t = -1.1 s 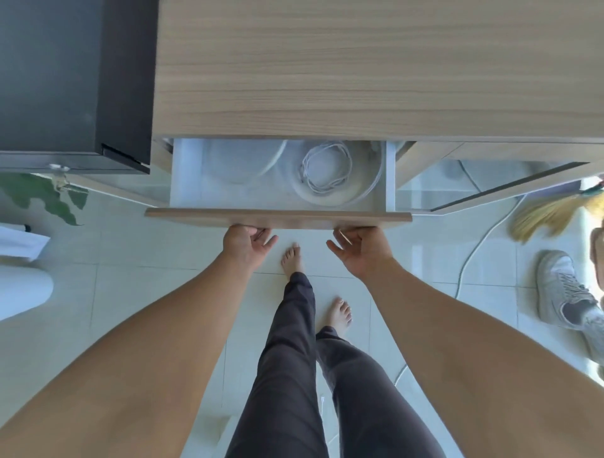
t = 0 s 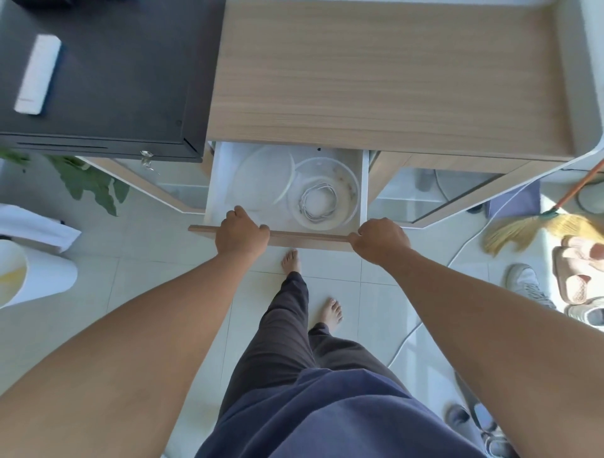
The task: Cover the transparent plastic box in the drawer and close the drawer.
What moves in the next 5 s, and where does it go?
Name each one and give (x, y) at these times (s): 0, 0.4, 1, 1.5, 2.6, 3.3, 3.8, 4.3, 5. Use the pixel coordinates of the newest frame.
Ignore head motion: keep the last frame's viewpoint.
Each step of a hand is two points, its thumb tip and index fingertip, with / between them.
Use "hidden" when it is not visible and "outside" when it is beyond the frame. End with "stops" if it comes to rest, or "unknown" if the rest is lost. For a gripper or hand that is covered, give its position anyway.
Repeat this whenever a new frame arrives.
round transparent plastic box with coiled cable: (324, 195) (322, 202) (305, 214) (305, 212) (296, 204) (296, 204) (295, 205) (295, 194) (300, 200)
round translucent plastic lid: (263, 178) (264, 183) (260, 189) (290, 196) (295, 200) (296, 201) (295, 202) (295, 191) (300, 198)
left hand: (259, 225)/(237, 212) (279, 208)/(263, 185) (248, 206)/(252, 175) (256, 210)/(280, 183) (267, 199)/(266, 192) (268, 190)/(262, 195) (266, 193)/(267, 184) (271, 187)/(250, 181) (273, 187)/(268, 178)
right hand: (356, 233)/(366, 246) (357, 193)/(359, 186) (348, 207)/(342, 218) (332, 169)/(327, 186) (328, 183)/(331, 183) (326, 180)/(334, 181) (322, 185)/(339, 192) (317, 206)/(324, 208) (313, 208)/(327, 186)

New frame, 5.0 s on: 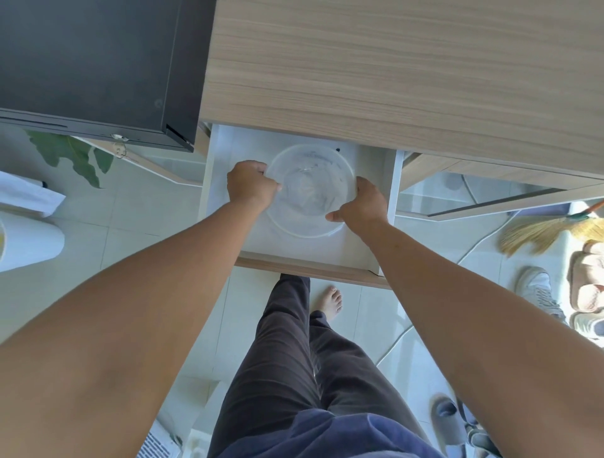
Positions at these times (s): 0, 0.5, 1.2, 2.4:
white drawer with wooden front: (296, 203) (296, 203) (296, 203) (307, 154)
round transparent plastic box with coiled cable: (310, 192) (309, 192) (308, 213) hidden
round translucent plastic lid: (310, 190) (309, 190) (308, 212) hidden
left hand: (281, 185)/(276, 175) (290, 244)/(276, 173) (287, 255)/(270, 192) (278, 142)/(286, 83)
right hand: (327, 217)/(347, 188) (331, 215)/(355, 174) (325, 237)/(357, 192) (352, 154)/(353, 105)

